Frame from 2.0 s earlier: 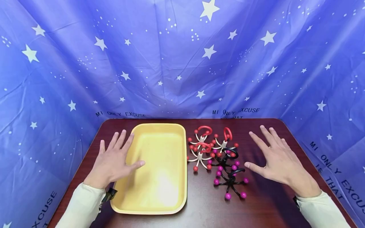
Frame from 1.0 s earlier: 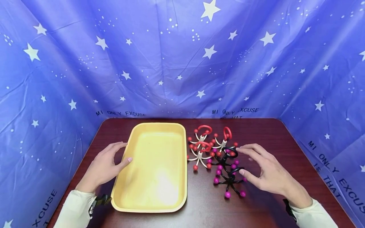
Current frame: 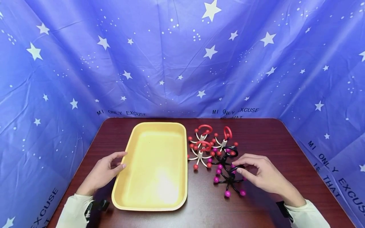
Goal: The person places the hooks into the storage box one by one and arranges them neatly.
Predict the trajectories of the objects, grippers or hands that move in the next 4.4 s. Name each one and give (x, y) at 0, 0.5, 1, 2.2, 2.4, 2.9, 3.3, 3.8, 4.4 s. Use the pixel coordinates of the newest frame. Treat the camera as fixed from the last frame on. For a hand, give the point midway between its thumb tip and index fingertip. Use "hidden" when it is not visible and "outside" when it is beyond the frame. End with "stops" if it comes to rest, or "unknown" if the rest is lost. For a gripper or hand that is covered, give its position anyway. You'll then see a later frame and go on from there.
black hook with magenta balls: (230, 179) (230, 179) (229, 177) (225, 168) (221, 166) (208, 160) (195, 155) (181, 146) (170, 139)
right hand: (238, 169) (237, 170) (239, 168) (234, 157) (229, 153) (215, 146) (200, 139) (184, 131) (170, 124)

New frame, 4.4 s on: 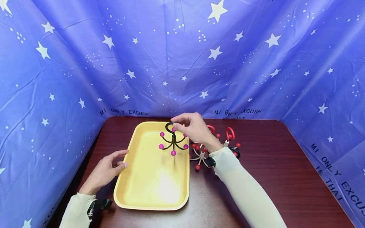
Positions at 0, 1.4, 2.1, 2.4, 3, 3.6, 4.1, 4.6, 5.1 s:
black hook with magenta balls: (174, 139) (157, 136) (152, 138) stops
right hand: (174, 124) (154, 122) (149, 124) (150, 122) (152, 117) (170, 119) (189, 120) (203, 128) (209, 138)

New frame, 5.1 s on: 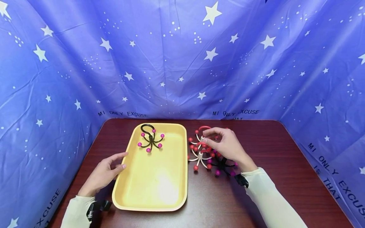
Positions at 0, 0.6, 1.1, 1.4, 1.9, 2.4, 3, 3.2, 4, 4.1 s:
white hook with red balls: (201, 156) (201, 156) (200, 157) (200, 156) (200, 154) (202, 152) (201, 144) (200, 142) (190, 136) (189, 136)
right hand: (205, 139) (205, 141) (202, 145) (202, 145) (203, 142) (206, 136) (206, 128) (205, 126) (191, 119) (190, 119)

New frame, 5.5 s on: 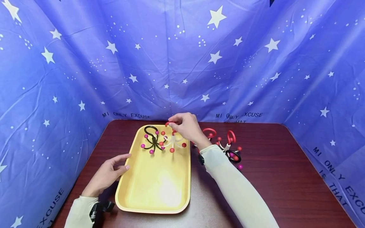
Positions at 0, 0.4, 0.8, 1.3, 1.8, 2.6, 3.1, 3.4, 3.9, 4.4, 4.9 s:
right hand: (171, 123) (171, 126) (172, 128) (173, 130) (177, 127) (186, 124) (197, 125) (205, 127) (220, 132) (229, 141) (235, 151)

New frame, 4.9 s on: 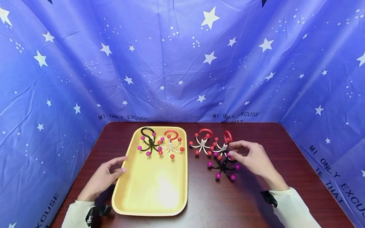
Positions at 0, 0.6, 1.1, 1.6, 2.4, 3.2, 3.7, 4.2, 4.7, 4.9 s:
black hook with magenta balls: (224, 164) (224, 164) (223, 164) (224, 161) (224, 158) (220, 154) (213, 152) (202, 149) (192, 147) (187, 147)
right hand: (232, 151) (233, 155) (233, 154) (233, 151) (232, 145) (227, 139) (219, 137) (208, 134) (198, 131) (191, 131)

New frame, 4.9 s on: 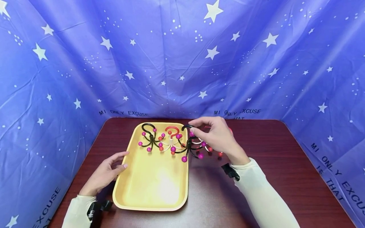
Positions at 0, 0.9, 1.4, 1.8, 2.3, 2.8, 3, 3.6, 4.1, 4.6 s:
black hook with magenta balls: (189, 144) (170, 145) (160, 149) (154, 151) (148, 152) (144, 155) stops
right hand: (192, 128) (169, 132) (158, 134) (151, 137) (144, 140) (139, 143) (139, 144) (140, 145) (141, 142) (145, 138)

